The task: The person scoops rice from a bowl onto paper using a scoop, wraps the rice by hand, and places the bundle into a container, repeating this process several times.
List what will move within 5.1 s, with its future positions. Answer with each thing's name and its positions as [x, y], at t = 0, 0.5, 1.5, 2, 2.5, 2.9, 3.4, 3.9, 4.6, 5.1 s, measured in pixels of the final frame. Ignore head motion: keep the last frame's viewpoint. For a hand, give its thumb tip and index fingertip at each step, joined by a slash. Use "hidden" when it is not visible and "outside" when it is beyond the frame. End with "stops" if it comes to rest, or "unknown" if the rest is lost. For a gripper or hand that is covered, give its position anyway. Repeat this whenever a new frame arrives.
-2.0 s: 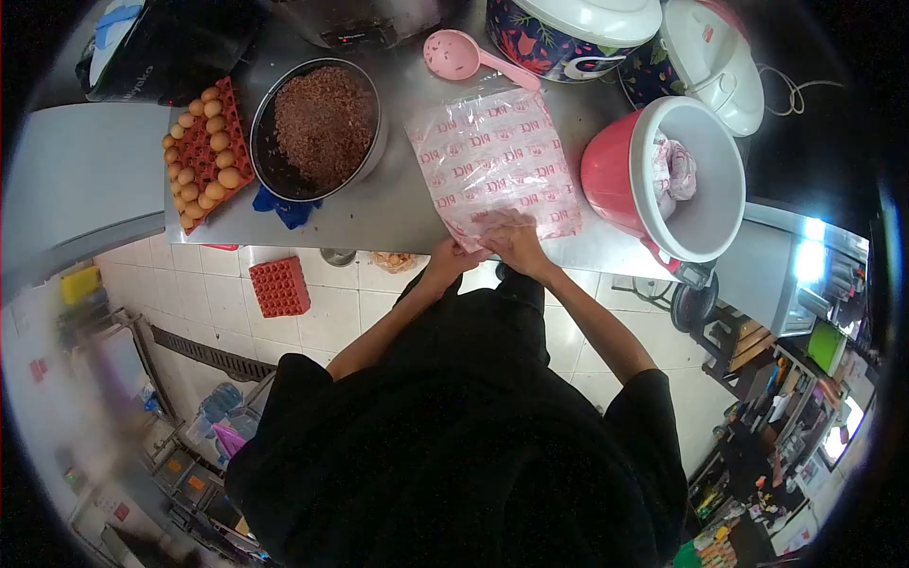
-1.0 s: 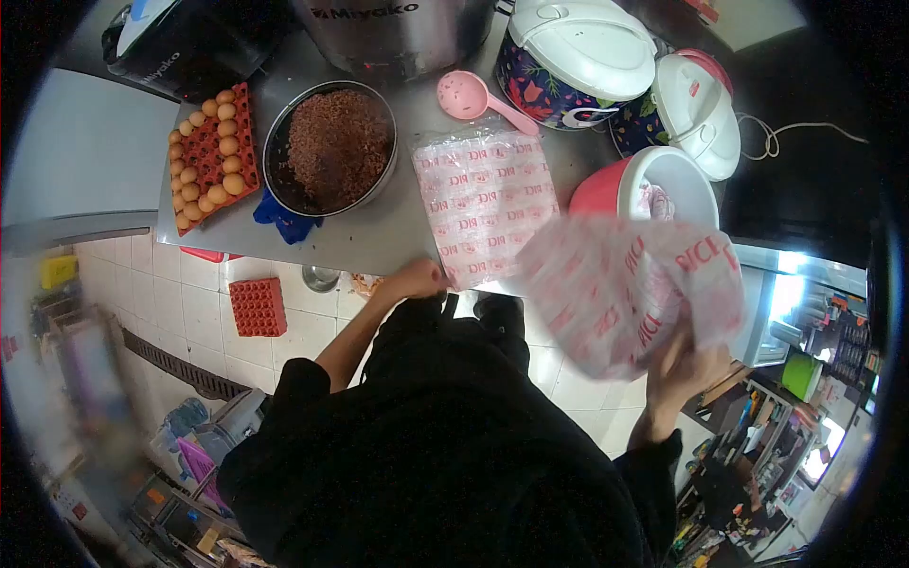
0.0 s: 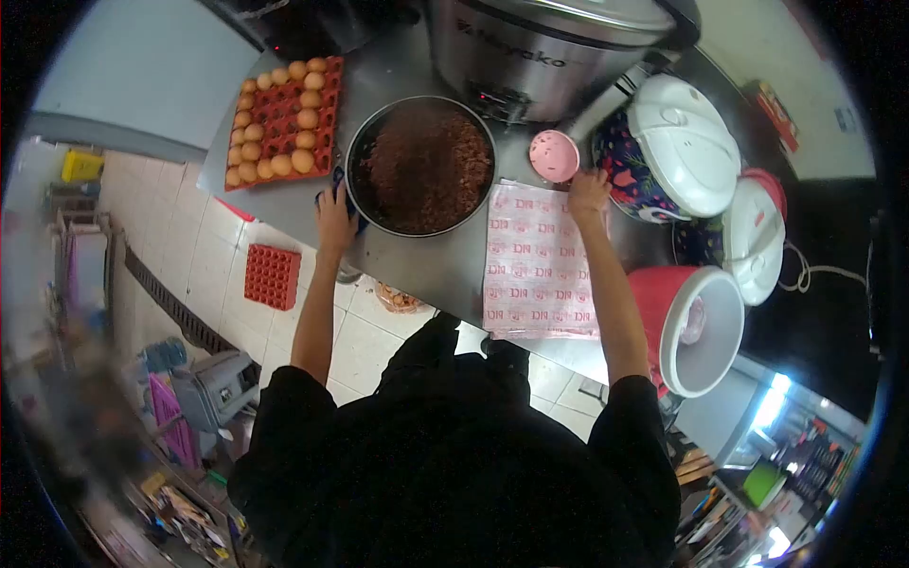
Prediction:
pink plastic rice scoop: [558, 159] [401, 126] [427, 164] [409, 191] [528, 198] [549, 278] [571, 196] [575, 157] stops
blue cloth: [345, 203] [370, 227] [389, 225] [394, 223] [347, 201] stops
metal pot of red rice: [420, 166] [421, 165] [454, 175] [453, 174] [441, 161] stops
pink printed rice wrapper: [544, 260] [544, 260] [544, 260] [544, 260] [544, 260] [544, 260] [544, 260] [547, 279] [575, 291] [555, 283]
left hand: [349, 203]/[333, 181] [365, 207]/[353, 208] [370, 212]/[372, 208] [386, 210]/[374, 196] [360, 223]/[338, 222] [501, 287]/[512, 261] [510, 253]/[505, 252] [537, 233]/[542, 221] [617, 259]/[617, 226] [560, 239]/[566, 225]
right hand: [578, 180]/[587, 170] [433, 138]/[438, 107] [460, 179]/[447, 153] [421, 195]/[444, 209] [555, 239]/[542, 240] [566, 323]/[571, 292] [597, 236]/[597, 228] [584, 261]/[604, 252] [627, 245]/[620, 242] [580, 255]/[604, 240]

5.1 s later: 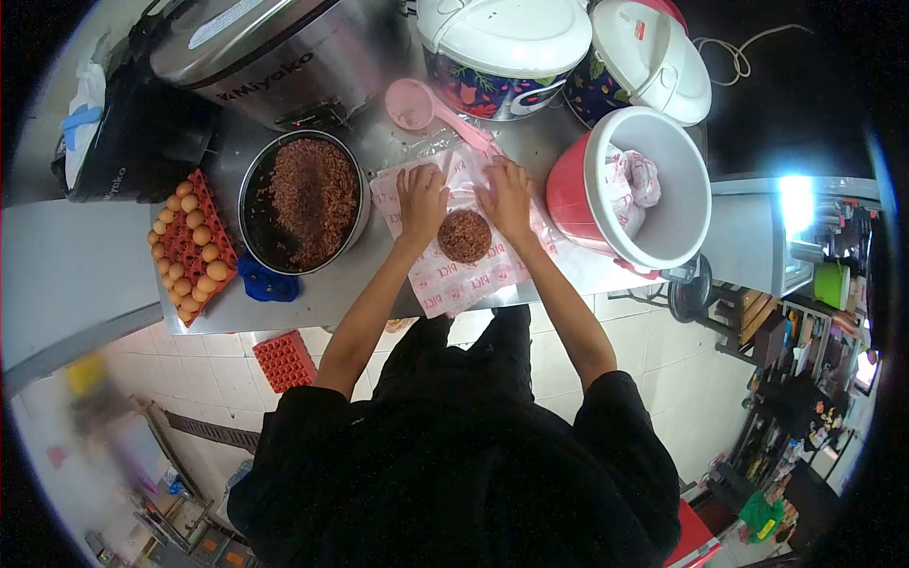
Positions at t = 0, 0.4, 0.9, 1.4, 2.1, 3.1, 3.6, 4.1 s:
pink printed rice wrapper: [463, 236] [463, 236] [464, 235] [477, 244] [468, 245] [546, 235] [662, 217] [643, 216]
left hand: [447, 191]/[442, 176] [444, 186]/[433, 169] [433, 173]/[424, 161] [470, 264]/[471, 253] [434, 249]/[434, 231] [498, 223]/[484, 204] [583, 234]/[584, 205] [286, 274]/[262, 266]
right hand: [477, 192]/[491, 162] [518, 241]/[517, 209] [528, 256]/[523, 239] [509, 251]/[509, 239] [498, 243]/[492, 226] [576, 227]/[566, 210] [656, 200]/[666, 197] [468, 123]/[473, 120]

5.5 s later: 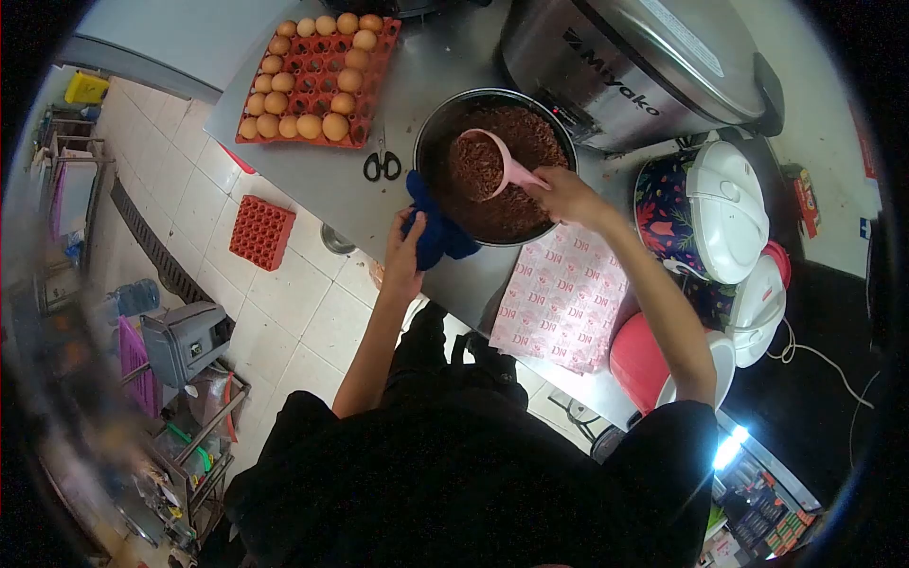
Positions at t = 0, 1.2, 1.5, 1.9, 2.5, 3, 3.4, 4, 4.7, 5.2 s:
pink plastic rice scoop: [489, 166] [598, 283] [571, 301] [616, 259] [598, 191] stops
blue cloth: [438, 227] [377, 180] stops
pink printed rice wrapper: [562, 295] [562, 295] [562, 295] [562, 295] [558, 297] [564, 301] [562, 303] [572, 314] [551, 303] [555, 312]
left hand: [420, 215]/[423, 207] [502, 290]/[507, 265] [524, 305]/[539, 278] [539, 281]/[552, 263] [574, 263]/[577, 254] [602, 266]/[607, 262] [587, 248]/[593, 238] [563, 336]/[567, 328] [542, 290]/[542, 280] [536, 316]/[552, 304]
right hand: [520, 198]/[522, 199] [615, 325]/[609, 310] [569, 354]/[582, 327] [616, 311]/[627, 302] [606, 285]/[620, 291] [597, 319]/[625, 309] [591, 354]/[598, 329] [598, 347]/[600, 333] [593, 319]/[598, 308] [585, 344]/[591, 330]

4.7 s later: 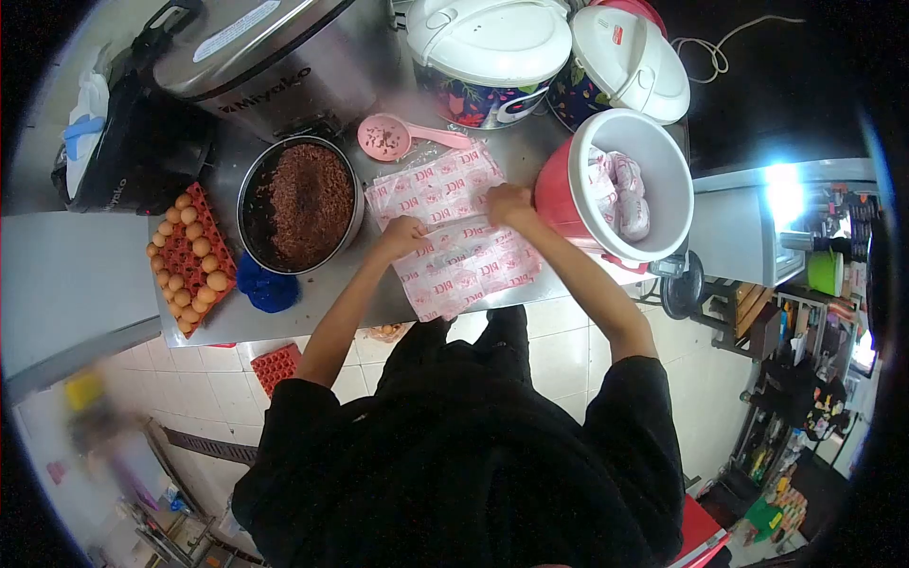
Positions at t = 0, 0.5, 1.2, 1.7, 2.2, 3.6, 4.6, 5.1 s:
pink plastic rice scoop: [395, 136] [395, 136] [395, 136] [395, 136] [394, 136] [272, 254] [255, 253] [359, 186]
blue cloth: [266, 287] [266, 287] [266, 287] [266, 287] [266, 287] [286, 270] [290, 277] [274, 284]
pink printed rice wrapper: [460, 244] [460, 250] [488, 272] [553, 240] [618, 215] hidden hidden hidden
left hand: [428, 245]/[425, 238] [432, 271]/[431, 251] [490, 295]/[499, 268] [535, 218]/[557, 208] [435, 115]/[436, 122] [263, 276]/[265, 271] [280, 279]/[268, 268] [386, 279]/[374, 274]
right hand: [496, 224]/[496, 210] [505, 249]/[495, 235] [510, 233]/[484, 243] [571, 223]/[583, 218] [627, 209]/[629, 198] [306, 242]/[308, 235] [288, 248]/[293, 237] [416, 200]/[415, 205]

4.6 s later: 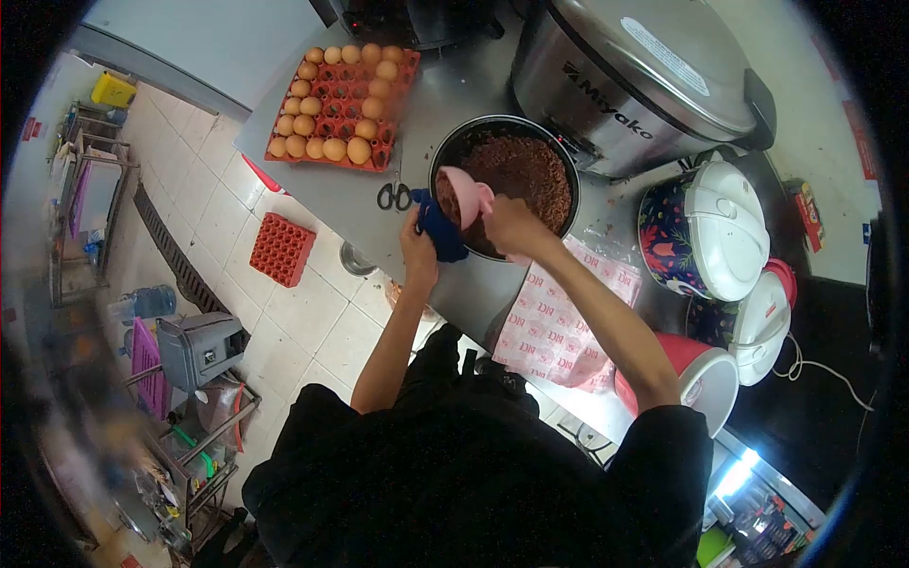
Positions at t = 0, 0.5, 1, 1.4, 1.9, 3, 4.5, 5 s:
pink plastic rice scoop: [464, 196] [611, 268] [602, 253] [506, 148] [464, 196] [572, 329] [598, 211] [598, 211]
blue cloth: [440, 227] [417, 215] [417, 215] [416, 214] [430, 215] [413, 225] stops
left hand: [431, 220]/[429, 200] [514, 312]/[509, 299] [439, 260]/[422, 247] [406, 211]/[395, 207] [423, 207]/[419, 194] [528, 306]/[542, 285] [591, 275]/[597, 265] [595, 294]/[602, 289]
right hand: [484, 219]/[491, 212] [622, 311]/[608, 304] [612, 300]/[610, 286] [537, 170]/[540, 153] [483, 215]/[491, 214] [581, 375]/[589, 349] [608, 309]/[616, 318] [607, 308]/[629, 304]

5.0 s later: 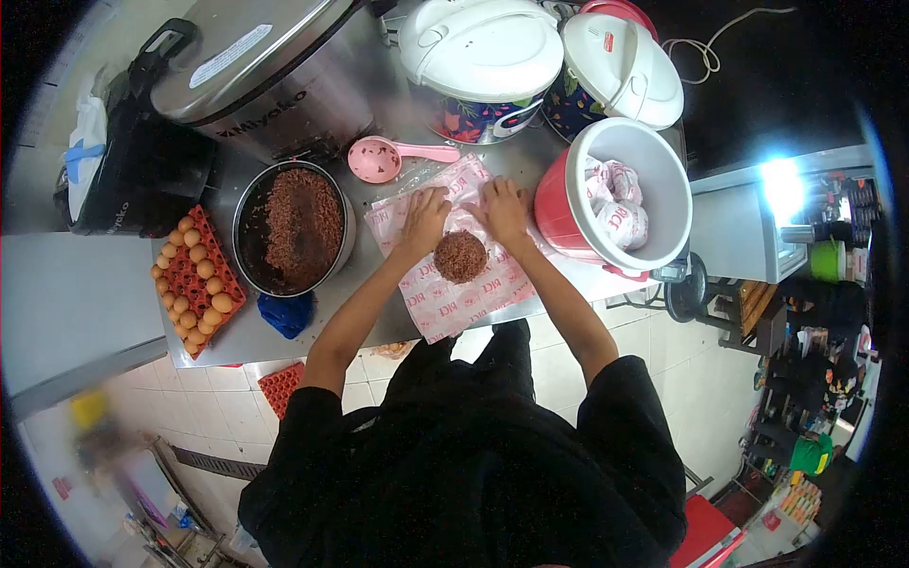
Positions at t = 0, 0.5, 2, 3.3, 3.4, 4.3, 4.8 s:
pink plastic rice scoop: [385, 158] [385, 158] [385, 158] [385, 158] [385, 158] [380, 158] [296, 226]
blue cloth: [287, 314] [287, 314] [287, 314] [287, 314] [287, 314] [280, 307] [308, 302]
pink printed rice wrapper: [460, 256] [460, 258] [463, 267] [564, 270] [576, 259] hidden hidden
left hand: [445, 214]/[446, 204] [438, 205]/[433, 197] [432, 262]/[432, 253] [570, 276]/[565, 239] [596, 244]/[584, 238] [277, 317]/[258, 322] [280, 313]/[289, 301]
right hand: [471, 210]/[486, 187] [503, 263]/[507, 242] [488, 248]/[479, 234] [568, 277]/[599, 249] [590, 256]/[627, 230] [401, 158]/[403, 150] [318, 208]/[314, 197]

